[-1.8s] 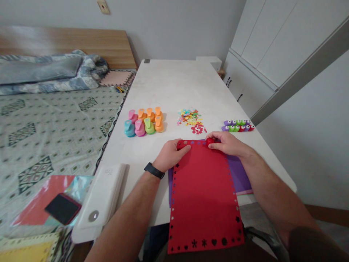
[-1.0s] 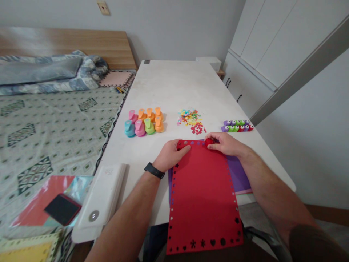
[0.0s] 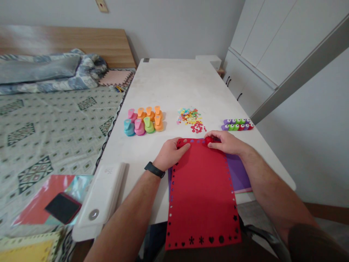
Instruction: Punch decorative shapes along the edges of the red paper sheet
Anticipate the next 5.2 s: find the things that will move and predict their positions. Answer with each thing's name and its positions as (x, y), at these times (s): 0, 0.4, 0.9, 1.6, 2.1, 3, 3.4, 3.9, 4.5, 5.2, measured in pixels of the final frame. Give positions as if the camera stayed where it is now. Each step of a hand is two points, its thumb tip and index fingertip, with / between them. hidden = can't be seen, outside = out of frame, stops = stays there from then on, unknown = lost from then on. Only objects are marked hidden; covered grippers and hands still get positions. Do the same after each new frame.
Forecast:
small red craft punch: (209, 140) (209, 140) (209, 140) (208, 140) (211, 134) (212, 129) (207, 128) (207, 128) (213, 132) (213, 125)
right hand: (209, 146)/(205, 141) (208, 146)/(205, 141) (208, 146)/(206, 142) (207, 146)/(205, 142) (210, 138)/(208, 134) (213, 126)/(209, 128) (206, 127)/(205, 127) (206, 129)/(205, 127) (212, 133)/(209, 131) (211, 130)/(211, 121)

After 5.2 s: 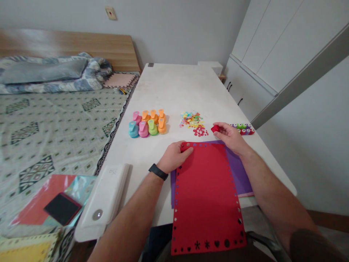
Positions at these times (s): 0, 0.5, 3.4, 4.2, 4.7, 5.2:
small red craft punch: (215, 130) (197, 129) (132, 142) stops
small purple craft punch: (228, 126) (228, 126) (228, 126) (228, 126) (227, 121) (213, 135)
right hand: (213, 134)/(213, 125) (198, 133)/(194, 126) (164, 132)/(166, 127) (232, 126)/(233, 122) (228, 121)/(228, 121) (214, 139)/(214, 131)

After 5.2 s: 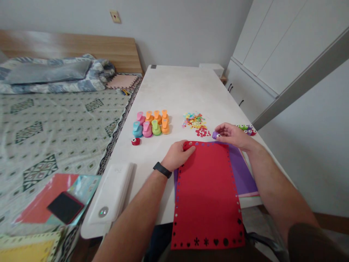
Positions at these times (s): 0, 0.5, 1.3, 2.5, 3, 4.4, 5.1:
small purple craft punch: (216, 135) (218, 139) (219, 140) (218, 140) (218, 144) stops
right hand: (216, 139)/(216, 131) (218, 145)/(214, 136) (218, 145)/(215, 137) (218, 144)/(215, 137) (218, 149)/(213, 140) (217, 150)/(212, 144) (216, 151)/(212, 144)

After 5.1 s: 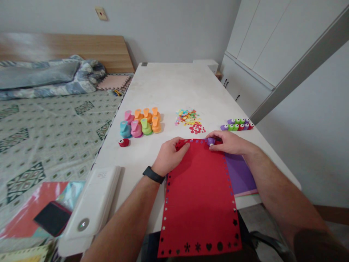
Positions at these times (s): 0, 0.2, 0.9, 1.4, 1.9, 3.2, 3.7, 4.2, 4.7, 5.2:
small purple craft punch: (210, 141) (211, 141) (212, 140) (212, 140) (213, 140) (215, 128) (216, 125) (221, 121) (206, 121) (202, 123)
right hand: (211, 149)/(207, 141) (211, 148)/(207, 141) (212, 146)/(209, 141) (212, 146)/(209, 142) (213, 146)/(210, 142) (217, 123)/(211, 126) (219, 119)/(212, 125) (225, 114)/(218, 124) (203, 118)/(207, 122) (198, 120)/(204, 122)

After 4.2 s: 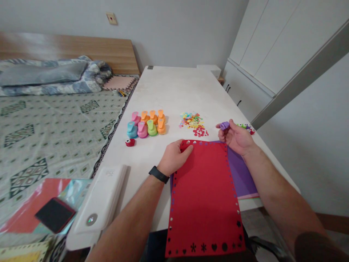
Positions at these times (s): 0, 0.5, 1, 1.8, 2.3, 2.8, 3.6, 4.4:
small purple craft punch: (225, 126) (210, 125) (207, 127) (207, 128) (207, 126) (208, 126) (209, 123) (208, 126)
right hand: (229, 120)/(222, 128) (207, 122)/(212, 126) (203, 124)/(209, 126) (203, 125)/(210, 126) (205, 123)/(210, 125) (206, 122)/(211, 126) (207, 120)/(212, 125) (206, 123)/(211, 125)

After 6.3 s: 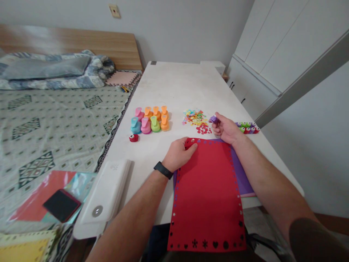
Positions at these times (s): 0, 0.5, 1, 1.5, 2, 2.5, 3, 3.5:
right hand: (215, 113)/(215, 121) (217, 113)/(213, 121) (213, 116)/(214, 122) (211, 120)/(214, 123) (211, 118)/(214, 122) (211, 121)/(215, 123) (212, 117)/(214, 122) (211, 117)/(213, 121)

